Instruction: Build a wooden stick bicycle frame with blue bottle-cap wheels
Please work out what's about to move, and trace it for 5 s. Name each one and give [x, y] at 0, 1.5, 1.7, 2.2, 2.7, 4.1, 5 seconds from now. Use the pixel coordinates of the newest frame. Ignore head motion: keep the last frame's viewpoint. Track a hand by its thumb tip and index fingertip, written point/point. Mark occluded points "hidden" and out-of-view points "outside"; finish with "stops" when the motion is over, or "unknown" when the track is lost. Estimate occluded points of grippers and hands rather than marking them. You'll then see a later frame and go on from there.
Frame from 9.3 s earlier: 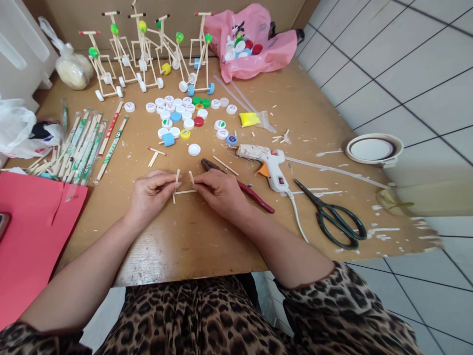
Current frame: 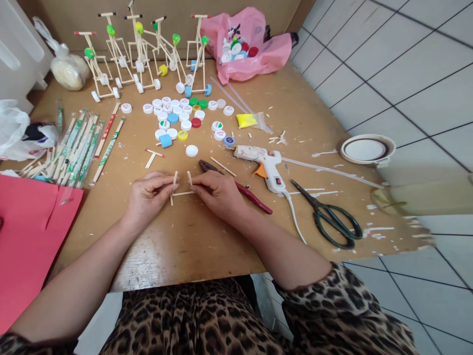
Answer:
short wooden stick: [174, 181] [174, 181] [174, 181] [174, 180] [174, 181] [179, 178] [183, 176]
left hand: [176, 183]/[182, 182] [176, 184]/[180, 184] [176, 184]/[180, 184] [177, 185]/[179, 186] [177, 186]/[179, 186] [167, 200]/[176, 182] [179, 181]/[178, 184]

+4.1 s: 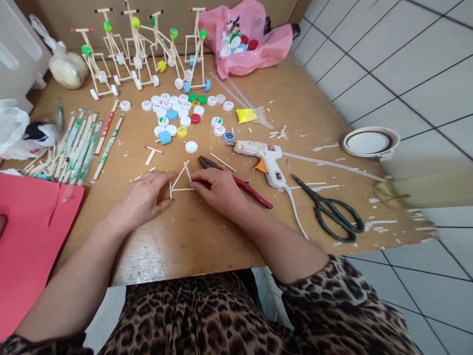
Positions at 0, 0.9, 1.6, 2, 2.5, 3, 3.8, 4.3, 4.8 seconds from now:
short wooden stick: [180, 175] [183, 172] [172, 176] [165, 176] [168, 181] stops
left hand: [168, 196]/[176, 178] [179, 177]/[178, 180] [174, 183]/[170, 180] [171, 185]/[165, 184] [172, 188]/[166, 189] [171, 189]/[169, 190] [170, 187]/[168, 189] stops
right hand: [191, 181]/[186, 185] [191, 181]/[184, 185] [190, 180]/[184, 185] [190, 181]/[185, 187] [192, 179]/[192, 183] [193, 182]/[193, 186] [194, 183]/[193, 189] stops

